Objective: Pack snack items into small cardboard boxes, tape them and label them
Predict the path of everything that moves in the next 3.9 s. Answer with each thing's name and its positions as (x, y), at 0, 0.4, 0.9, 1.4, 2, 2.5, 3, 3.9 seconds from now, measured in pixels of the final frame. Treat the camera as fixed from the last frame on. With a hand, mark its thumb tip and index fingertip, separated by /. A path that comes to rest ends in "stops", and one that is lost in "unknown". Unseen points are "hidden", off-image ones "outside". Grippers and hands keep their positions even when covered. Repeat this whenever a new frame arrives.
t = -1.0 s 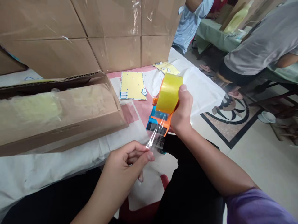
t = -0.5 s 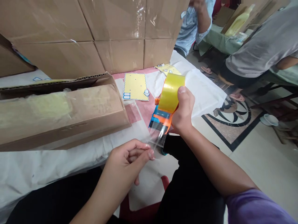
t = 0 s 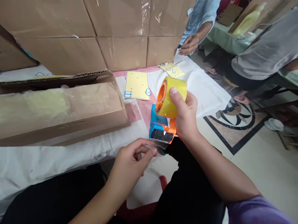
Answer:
orange and blue tape dispenser with yellowish roll: (167, 113) (165, 116) (162, 119) (166, 113) (161, 116) (159, 120) (159, 117) (160, 117)
strip of clear tape: (156, 146) (156, 152) (154, 154) (154, 148) (150, 151) (149, 154) (148, 152) (149, 150)
left hand: (157, 148)/(153, 142) (154, 150)/(153, 157) (148, 150)/(149, 159) (155, 150)/(151, 147) (153, 149)/(146, 155) (150, 150)/(143, 159) (150, 150)/(146, 158) (154, 151)/(146, 157)
right hand: (172, 86)/(166, 94) (170, 89)/(162, 101) (169, 92)/(159, 104) (174, 87)/(164, 97) (167, 89)/(157, 98) (169, 90)/(153, 100) (169, 89)/(157, 100) (165, 90)/(158, 100)

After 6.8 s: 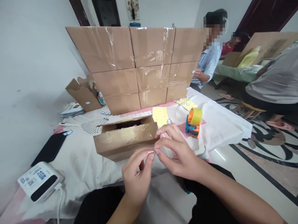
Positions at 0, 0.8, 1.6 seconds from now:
strip of clear tape: (152, 152) (137, 154) (139, 124)
left hand: (152, 155)/(155, 153) (137, 143)/(134, 131) (140, 148)/(149, 135)
right hand: (156, 153)/(154, 155) (142, 167)/(153, 162) (141, 122)/(143, 122)

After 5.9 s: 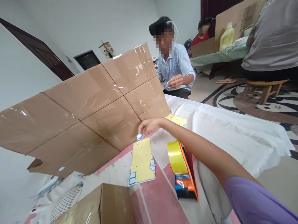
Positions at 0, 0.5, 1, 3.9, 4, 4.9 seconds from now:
small cardboard box: (98, 208) (98, 208) outside (178, 97) stops
small cardboard box: (49, 168) (49, 168) (49, 168) outside outside (85, 218)
small blue and white sticker: (139, 136) (143, 139) (146, 142) stops
right hand: (146, 137)/(143, 136) (148, 148)/(149, 142) (120, 185)/(112, 162) outside outside/(2, 213) (110, 197)/(117, 170)

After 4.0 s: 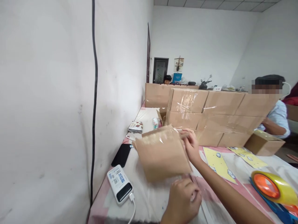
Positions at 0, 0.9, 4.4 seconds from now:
small cardboard box: (162, 154) (194, 168) (196, 176)
white and red snack packet: (136, 126) (136, 126) (145, 114)
left hand: (197, 195)/(198, 198) (169, 165)/(169, 166) (146, 122)/(142, 114)
right hand: (185, 135)/(181, 135) (214, 170)/(213, 158) unknown

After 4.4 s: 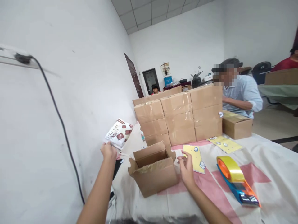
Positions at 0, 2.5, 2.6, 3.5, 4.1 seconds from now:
small cardboard box: (154, 169) (154, 169) (154, 169) (149, 179) (149, 178)
white and red snack packet: (118, 133) (150, 173) stops
left hand: (112, 141)/(110, 135) (132, 195)/(131, 191) (122, 189)/(122, 181) (122, 174)/(137, 170) (123, 177)/(137, 173)

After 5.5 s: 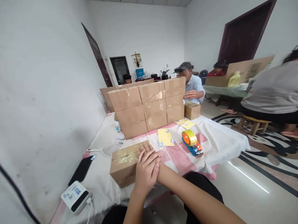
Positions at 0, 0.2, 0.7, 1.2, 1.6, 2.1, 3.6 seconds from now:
orange and blue tape dispenser with yellowish roll: (191, 142) (191, 142) (190, 142) (187, 143) (185, 143) (181, 153) (183, 149)
small cardboard box: (129, 163) (133, 165) (133, 160) (133, 155) (132, 161) (133, 163) (132, 165)
left hand: (156, 164)/(164, 156) (162, 169)/(168, 158) (155, 167)/(159, 165) (130, 159)/(127, 151) (128, 154)/(125, 149) (133, 158)/(129, 156) (181, 173)/(179, 182)
right hand: (151, 164)/(144, 157) (149, 165)/(141, 154) (184, 133)/(193, 127) (185, 135)/(189, 134) (182, 138)/(182, 138) (179, 144)/(177, 144) (188, 136)/(186, 144)

